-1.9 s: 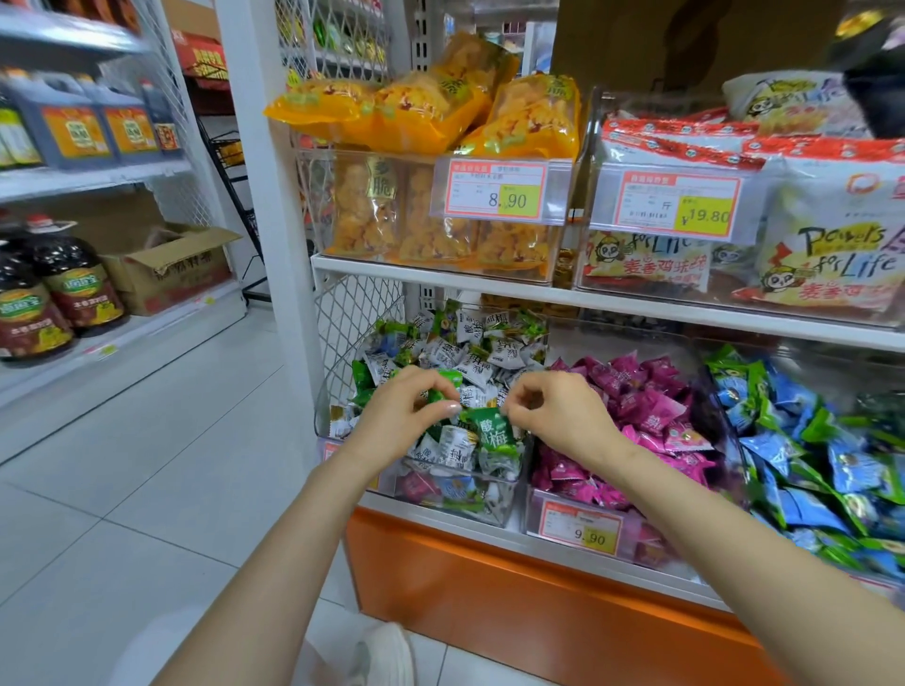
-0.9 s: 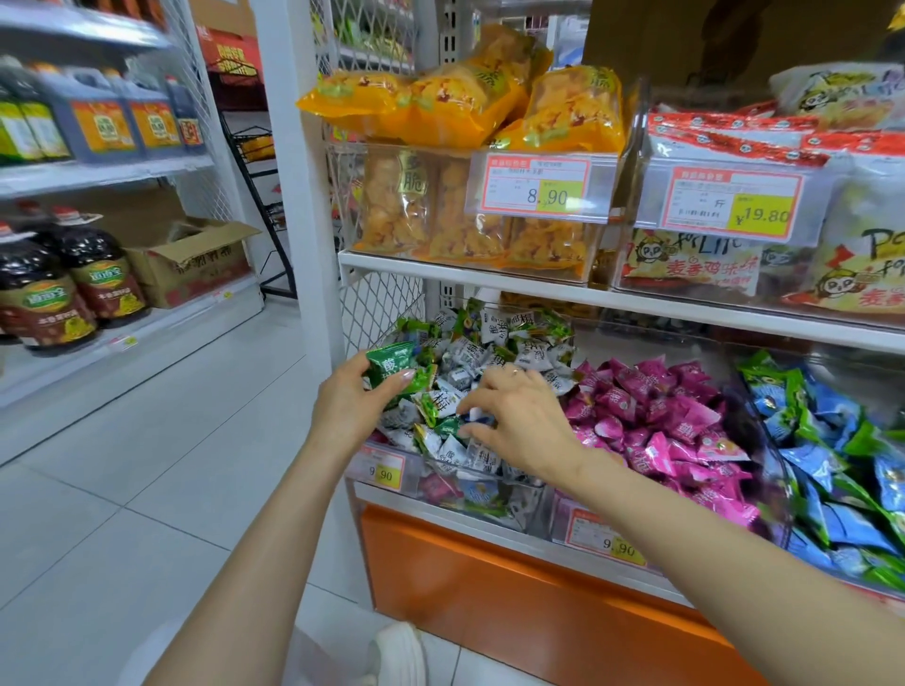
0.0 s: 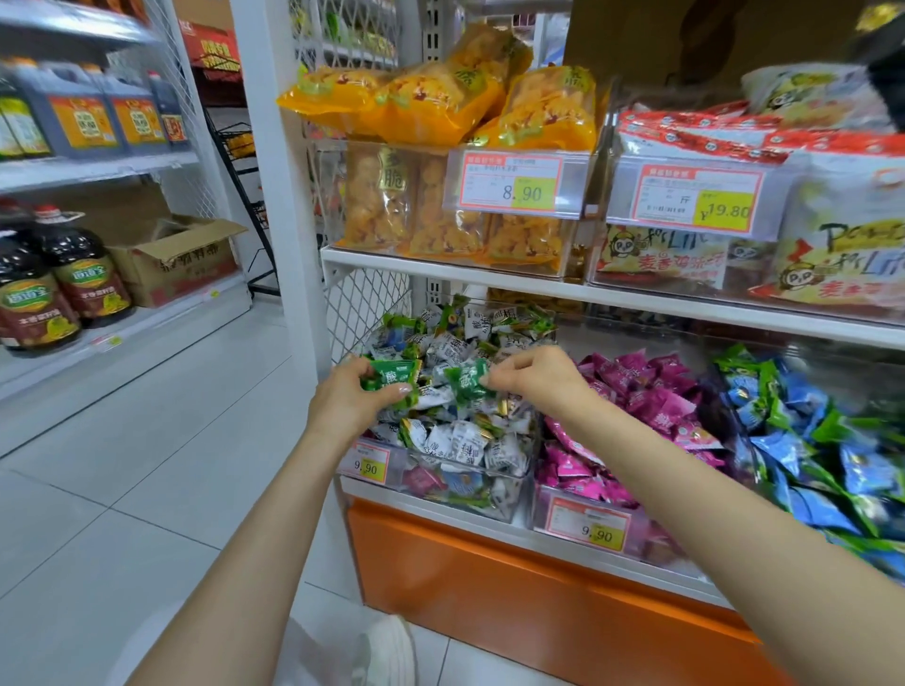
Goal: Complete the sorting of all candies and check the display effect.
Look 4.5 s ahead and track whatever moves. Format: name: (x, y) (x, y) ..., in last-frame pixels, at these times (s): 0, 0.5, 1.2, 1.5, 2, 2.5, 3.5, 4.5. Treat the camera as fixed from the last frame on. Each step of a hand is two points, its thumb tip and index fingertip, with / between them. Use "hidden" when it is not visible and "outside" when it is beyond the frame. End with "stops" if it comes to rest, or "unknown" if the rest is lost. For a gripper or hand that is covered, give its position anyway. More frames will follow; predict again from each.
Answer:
dark green wrapped candy: (392, 373) (540, 393) hidden hidden hidden hidden hidden hidden
dark green wrapped candy: (468, 378) (620, 397) hidden hidden hidden hidden hidden hidden
dark green wrapped candy: (369, 373) (369, 373) (369, 373) (369, 373) (369, 373) (369, 373) (340, 380) (340, 370)
left hand: (410, 385)/(383, 380) (559, 411)/(539, 375) outside outside (427, 388)/(424, 372) (360, 379)/(362, 367) (328, 370)/(321, 368) (336, 359)/(337, 357)
right hand: (480, 376)/(487, 388) (633, 401)/(644, 412) outside outside (551, 400)/(538, 391) (431, 349)/(418, 335) (400, 379)/(375, 371) (376, 354)/(382, 351)

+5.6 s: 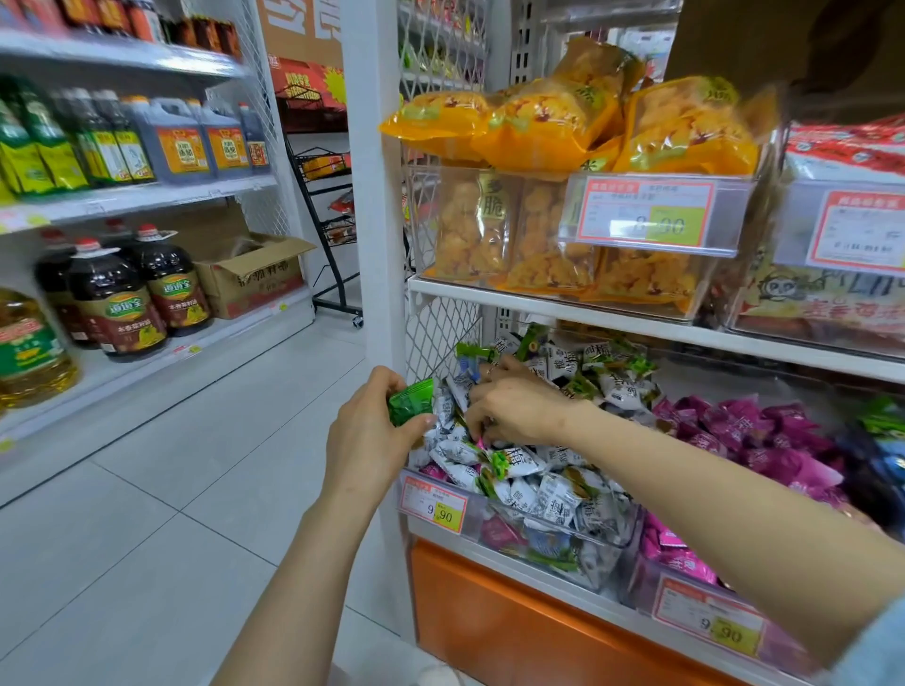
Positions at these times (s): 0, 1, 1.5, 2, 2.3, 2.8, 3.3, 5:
dark green wrapped candy: (406, 407) (545, 427) outside hidden hidden hidden hidden hidden
green wrapped candy: (414, 397) (563, 418) outside hidden hidden hidden hidden hidden
left hand: (435, 408)/(406, 390) (586, 440)/(561, 400) outside outside outside outside outside (485, 378)/(448, 357)
right hand: (478, 435)/(470, 433) (743, 450)/(758, 461) outside outside outside outside outside (478, 329)/(469, 328)

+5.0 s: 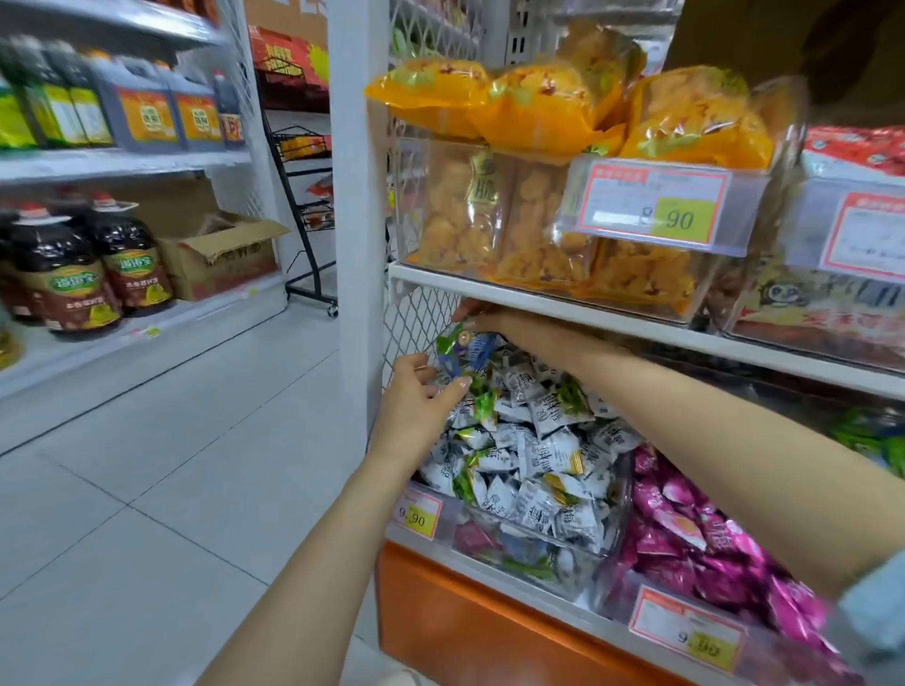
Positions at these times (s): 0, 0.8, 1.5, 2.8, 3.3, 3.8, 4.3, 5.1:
blue and green wrapped candy: (467, 354) (427, 406) (432, 397) (399, 400) (411, 397) (488, 411) outside hidden
blue and green wrapped candy: hidden (450, 354) (457, 379) (419, 390) (431, 391) (512, 409) outside hidden
blue and green wrapped candy: hidden hidden hidden (457, 371) (450, 334) (579, 398) outside hidden
left hand: (468, 374)/(429, 350) (435, 396)/(421, 407) (442, 361)/(437, 368) (427, 403)/(391, 391) (438, 404)/(393, 378) (525, 434)/(487, 407) outside (633, 447)/(632, 416)
right hand: (462, 322)/(452, 321) (452, 360)/(447, 336) (460, 369)/(465, 353) (455, 379)/(465, 362) (451, 330)/(458, 317) (576, 416)/(587, 396) outside (768, 552)/(759, 529)

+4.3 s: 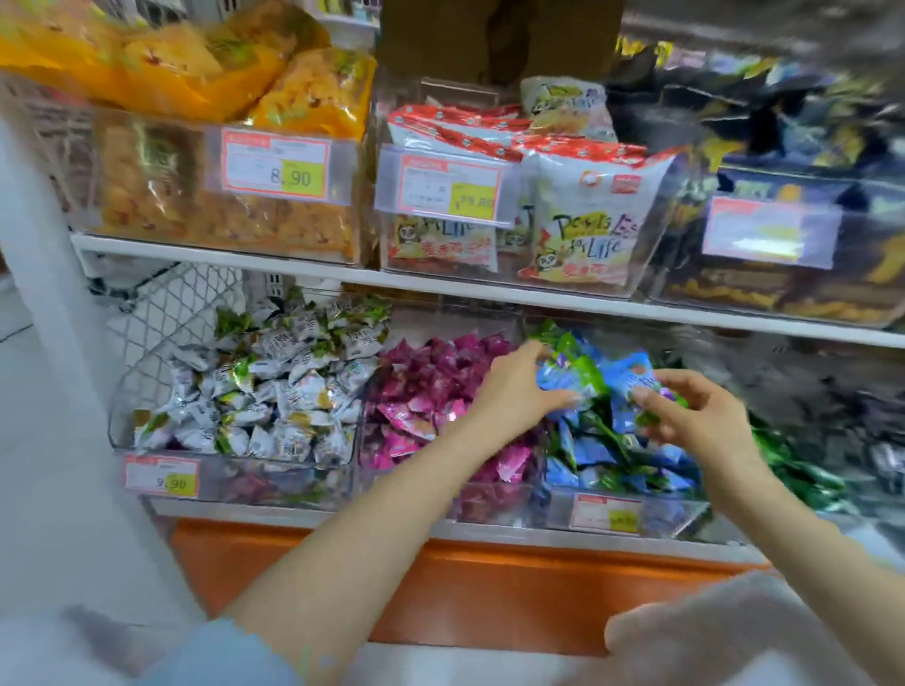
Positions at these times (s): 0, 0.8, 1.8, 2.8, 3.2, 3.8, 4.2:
blue and green wrapped candy: hidden hidden hidden (289, 402) (289, 402) (296, 377) (295, 356)
blue and green wrapped candy: hidden hidden hidden (351, 392) (351, 392) (345, 368) (365, 340)
left hand: (578, 393)/(545, 350) (354, 373)/(355, 349) (281, 357)/(273, 322) (264, 372)/(273, 346) (280, 412)/(304, 382) (290, 367)/(282, 363) (286, 337)/(281, 349)
right hand: (630, 390)/(641, 378) (440, 425)/(427, 409) (292, 361)/(291, 327) (347, 351)/(333, 350) (351, 382)/(355, 361) (351, 356)/(358, 353) (384, 340)/(391, 338)

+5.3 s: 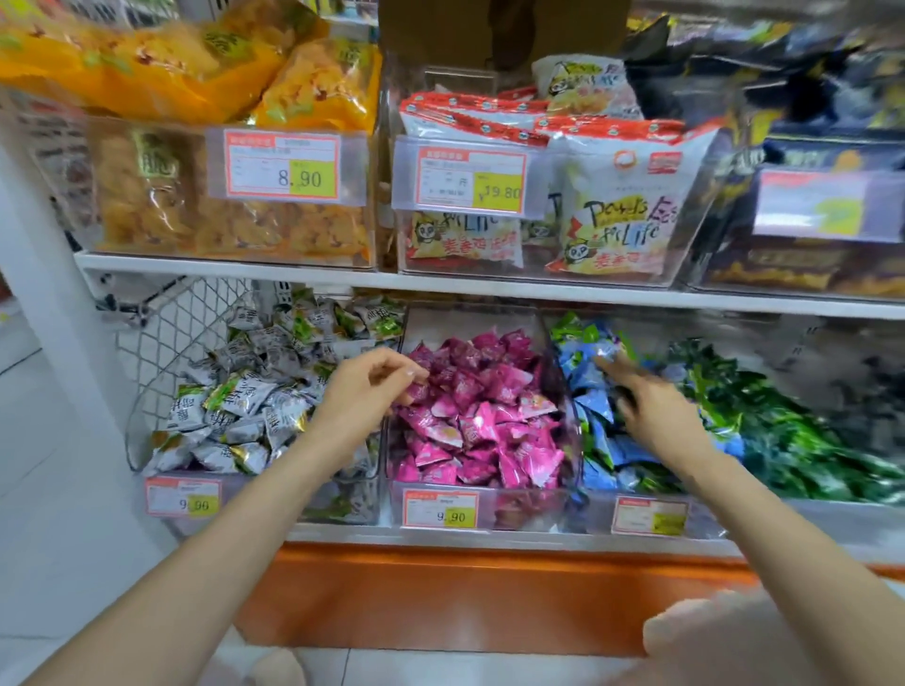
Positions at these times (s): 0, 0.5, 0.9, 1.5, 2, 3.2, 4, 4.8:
blue wrapped candy: (311, 495) (311, 495) (311, 495) (311, 495) (311, 495) (311, 495) (330, 390) (251, 359)
left hand: (408, 366)/(423, 372) (334, 368)/(336, 366) (314, 436)/(312, 406) (304, 381)/(295, 363) (296, 374)/(281, 333) (308, 405)/(315, 382) (309, 389)/(314, 381) (237, 366)/(239, 358)
right hand: (616, 395)/(600, 357) (580, 395)/(578, 356) (526, 406)/(512, 383) (353, 440)/(343, 423) (352, 417)/(348, 400) (324, 524)/(318, 497) (328, 406)/(331, 381) (225, 463)/(241, 467)

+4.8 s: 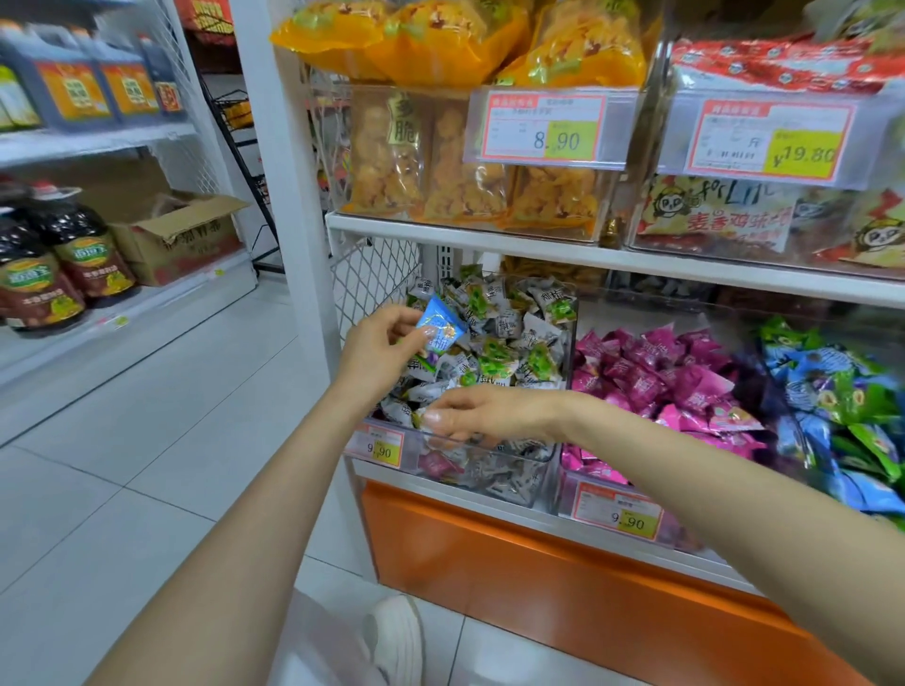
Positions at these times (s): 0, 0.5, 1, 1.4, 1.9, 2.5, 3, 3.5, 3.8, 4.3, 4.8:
blue wrapped candy: (440, 325) (425, 349) (430, 354) (425, 347) (416, 349) (405, 339) (398, 337) (418, 333) (407, 324) (330, 312) (329, 322)
pink wrapped candy: (440, 464) (440, 464) (440, 464) (440, 464) (440, 464) (448, 458) (455, 453) (452, 363) (419, 359) (348, 341) (347, 351)
left hand: (430, 330)/(431, 323) (418, 340)/(413, 352) (424, 345)/(417, 356) (420, 338)/(413, 347) (409, 342)/(406, 351) (401, 332)/(395, 337) (393, 332)/(398, 334) (428, 323)/(430, 335) (431, 337)/(420, 327) (357, 317)/(339, 303) (355, 327)/(337, 319)
right hand: (420, 418)/(422, 425) (433, 392)/(432, 398) (438, 409)/(441, 422) (387, 421)/(430, 432) (370, 480)/(402, 403) (448, 483)/(430, 436) (460, 471)/(432, 437) (460, 368)/(456, 340) (446, 354)/(445, 327) (412, 419)/(373, 405) (449, 382)/(428, 381)

